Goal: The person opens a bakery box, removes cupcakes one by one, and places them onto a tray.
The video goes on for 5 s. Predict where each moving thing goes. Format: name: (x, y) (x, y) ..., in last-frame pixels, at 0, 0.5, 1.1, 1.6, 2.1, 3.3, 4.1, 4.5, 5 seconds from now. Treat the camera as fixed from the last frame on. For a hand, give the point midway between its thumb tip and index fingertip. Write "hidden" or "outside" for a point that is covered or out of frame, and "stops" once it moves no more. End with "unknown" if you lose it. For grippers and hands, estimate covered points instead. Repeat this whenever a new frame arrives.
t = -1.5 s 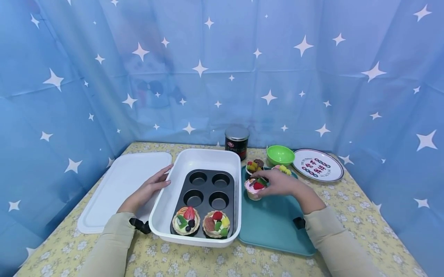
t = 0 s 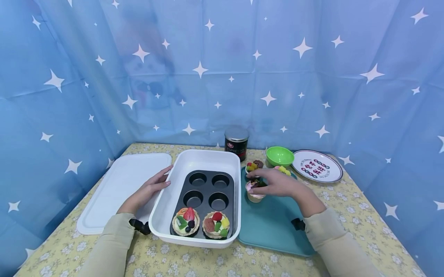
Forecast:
cream cupcake with red, yellow and brown toppings: (216, 225) (216, 225) (216, 224) (216, 224) (217, 224) (218, 223) (217, 219) (221, 208) (235, 198)
right hand: (253, 185) (224, 209) (219, 224) (218, 227) (218, 226) (219, 226) (217, 222) (221, 211) (234, 201)

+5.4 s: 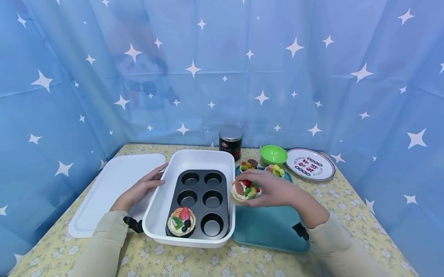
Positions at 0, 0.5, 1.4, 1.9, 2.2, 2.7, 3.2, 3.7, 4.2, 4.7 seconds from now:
cream cupcake with red, yellow and brown toppings: (246, 191) (263, 184) (279, 186) (277, 191) stops
right hand: (245, 193) (264, 185) (280, 187) (279, 191) (279, 191) (279, 191) (280, 189) (281, 187) (278, 184) (237, 193)

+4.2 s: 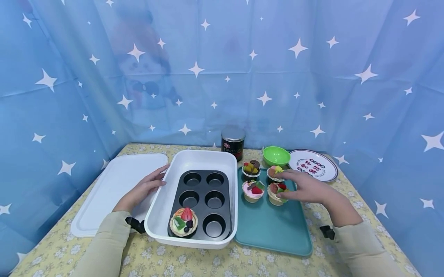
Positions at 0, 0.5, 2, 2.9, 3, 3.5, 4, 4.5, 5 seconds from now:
right hand: (280, 186) (239, 194) (185, 223) stops

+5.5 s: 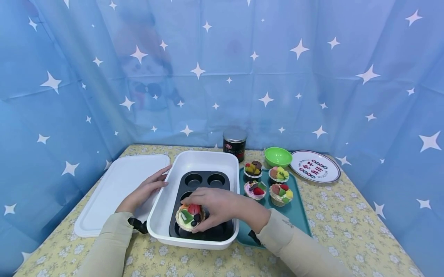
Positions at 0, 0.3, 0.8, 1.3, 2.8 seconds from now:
cream cupcake with strawberry, blueberries and leaf: (190, 216) (194, 213) (206, 209) (233, 201) (255, 217)
right hand: (191, 218) (195, 216) (207, 211) (235, 203) (258, 217)

